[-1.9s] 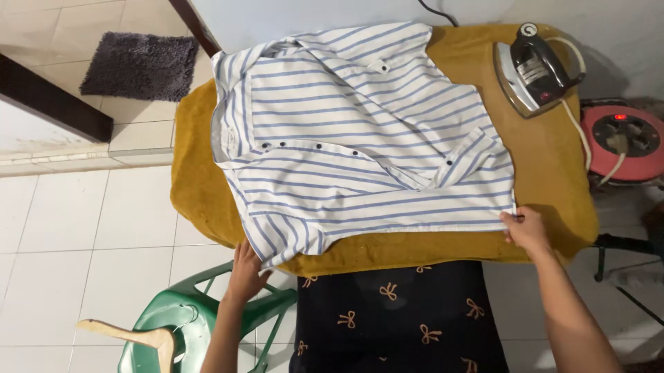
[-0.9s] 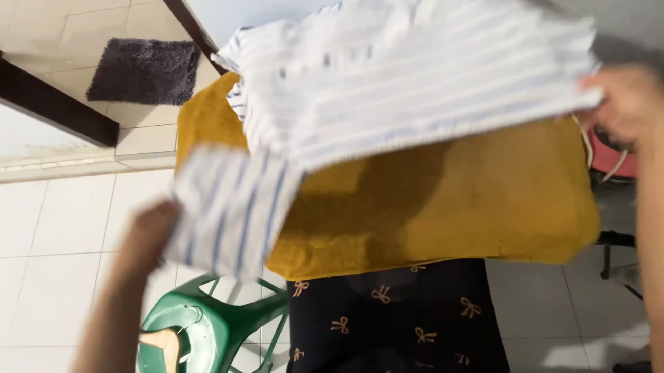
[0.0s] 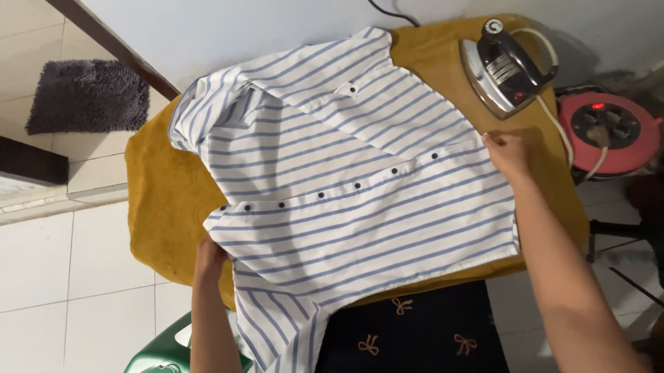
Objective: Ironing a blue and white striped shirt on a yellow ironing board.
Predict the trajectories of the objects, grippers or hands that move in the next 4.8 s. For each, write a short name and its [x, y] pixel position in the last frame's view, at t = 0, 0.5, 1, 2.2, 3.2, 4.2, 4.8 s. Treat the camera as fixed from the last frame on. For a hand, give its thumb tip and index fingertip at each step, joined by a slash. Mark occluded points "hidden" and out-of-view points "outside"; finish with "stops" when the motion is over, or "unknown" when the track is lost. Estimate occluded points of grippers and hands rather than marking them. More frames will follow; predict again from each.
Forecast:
blue and white striped shirt: [337, 181] [336, 166] [335, 165] [320, 157] [328, 156] [321, 161] [320, 159]
left hand: [217, 230]/[229, 233] [185, 238]/[193, 245] [190, 222]/[187, 225] [228, 201]/[216, 190] [282, 221]/[258, 201] [345, 167]/[344, 158] [360, 208]/[341, 178]
right hand: [485, 139]/[490, 148] [500, 125]/[509, 127] [505, 110]/[508, 114] [516, 203]/[524, 209] [469, 168]/[492, 141] [463, 134]/[461, 127] [444, 168]/[458, 138]

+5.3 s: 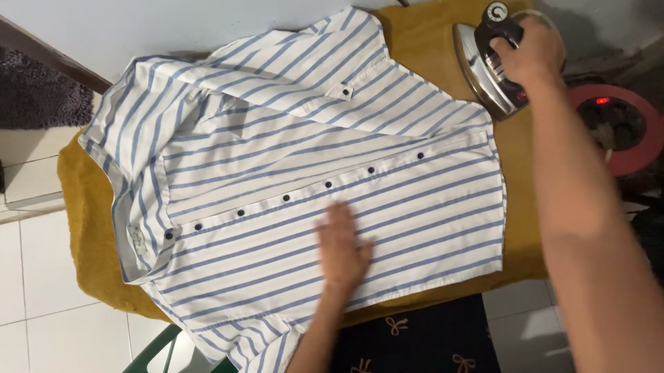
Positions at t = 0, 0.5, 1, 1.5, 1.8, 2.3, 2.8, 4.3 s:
blue and white striped shirt: [290, 176] [290, 176] [294, 172] [284, 182] [284, 185] [281, 186] [279, 185] [273, 187]
black and chrome clothes iron: [500, 64] [368, 171] [233, 281] [185, 309] [162, 290] [186, 298] [201, 262] [290, 215]
left hand: [370, 240]/[345, 206] [304, 280]/[312, 274] [192, 326]/[205, 331] [187, 334]/[201, 336] [189, 333]/[203, 334] [189, 336]/[204, 331] [188, 335]/[203, 331] [183, 269]/[161, 249]

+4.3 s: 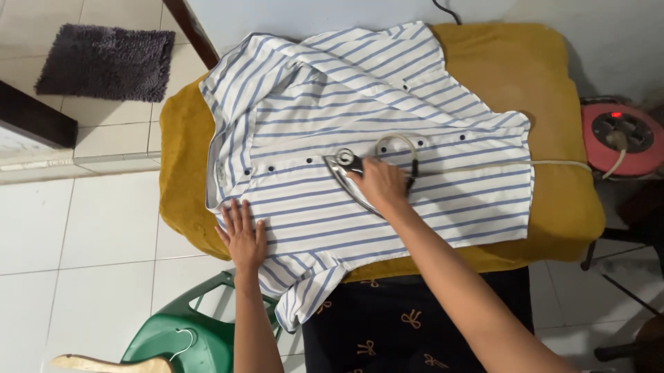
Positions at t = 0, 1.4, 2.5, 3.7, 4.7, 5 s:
black and chrome clothes iron: [367, 180] [480, 183] [526, 160] [476, 233] [447, 220] [519, 187]
left hand: [260, 220]/[244, 200] [259, 223]/[243, 202] [261, 224]/[245, 204] [267, 234]/[237, 218] [258, 286]/[261, 290] [259, 288]/[264, 296]
right hand: [348, 176]/[370, 175] [466, 166]/[491, 168] [518, 140]/[541, 147] [477, 251]/[488, 229] [423, 218]/[449, 224] [507, 173]/[529, 171]

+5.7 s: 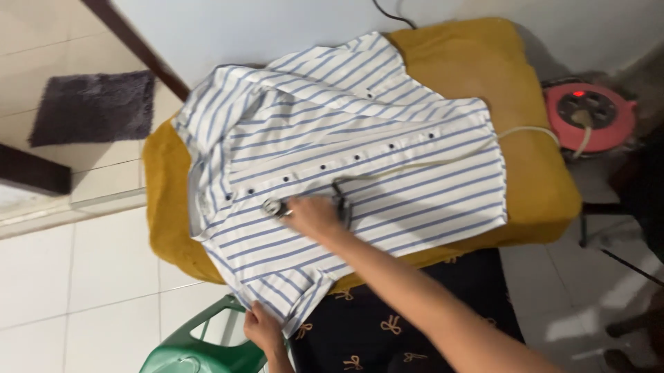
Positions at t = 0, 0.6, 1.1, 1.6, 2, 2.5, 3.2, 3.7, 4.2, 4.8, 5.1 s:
blue and white striped shirt: [330, 164] hidden hidden [342, 175] [373, 194] [380, 202] [367, 176] [361, 217] [365, 223] [372, 207] [375, 213]
black and chrome clothes iron: [306, 210] [514, 142] [509, 85] [518, 85] stops
right hand: [281, 223]/[299, 209] [501, 121]/[525, 126] [495, 70]/[521, 67] [509, 190]/[523, 201] [548, 232]/[563, 227] [492, 139]/[500, 135] [474, 65]/[480, 49] [511, 146]/[511, 145] [450, 108]/[458, 110] [453, 92]/[465, 93] [449, 95]/[460, 91]

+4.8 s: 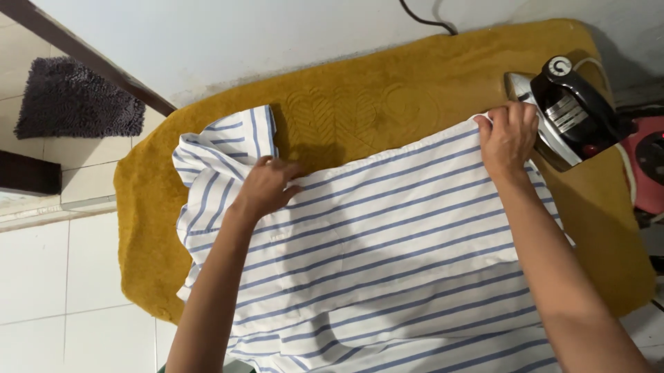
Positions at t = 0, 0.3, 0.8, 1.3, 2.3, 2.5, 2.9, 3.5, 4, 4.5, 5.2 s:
blue and white striped shirt: [368, 254] [372, 255] [374, 254] [365, 247] [350, 215] [356, 215] [358, 232] [355, 237] [360, 238] stops
left hand: [292, 183]/[290, 168] [297, 177]/[288, 175] [193, 284]/[190, 270] [186, 247]/[185, 245] [179, 123]/[173, 117] [180, 154]/[151, 134] [198, 285]/[189, 296] [222, 277]/[219, 265] [216, 293]/[218, 278] [311, 175]/[308, 147] [306, 158]/[306, 131]
right hand: [474, 117]/[490, 120] [469, 116]/[484, 113] [483, 118]/[486, 111] [481, 110]/[486, 107] [472, 62]/[471, 62] [475, 95]/[477, 74] [544, 217]/[556, 213] [536, 187]/[530, 185] [552, 192]/[544, 189] [359, 191]/[363, 156] [406, 137]/[417, 103]

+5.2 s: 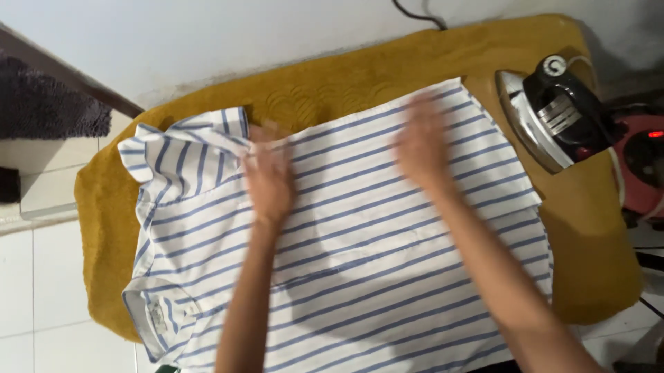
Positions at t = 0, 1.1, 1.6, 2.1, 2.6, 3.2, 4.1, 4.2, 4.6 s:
blue and white striped shirt: [342, 238] [342, 238] [341, 251] [358, 254] [350, 255] stops
left hand: [285, 166]/[286, 138] [115, 188]/[122, 186] [80, 95]/[35, 63] [166, 271]/[134, 262] [134, 280]/[134, 284] [154, 241]/[145, 238] [149, 267]/[135, 261] [147, 275]/[143, 280] [142, 280]/[141, 290]
right hand: [390, 145]/[402, 110] [460, 199]/[479, 161] [461, 203]/[480, 165] [427, 202]/[446, 164] [268, 232]/[251, 211] [200, 244]/[193, 206] [196, 228]/[175, 201] [196, 228]/[174, 200] [182, 255]/[159, 231]

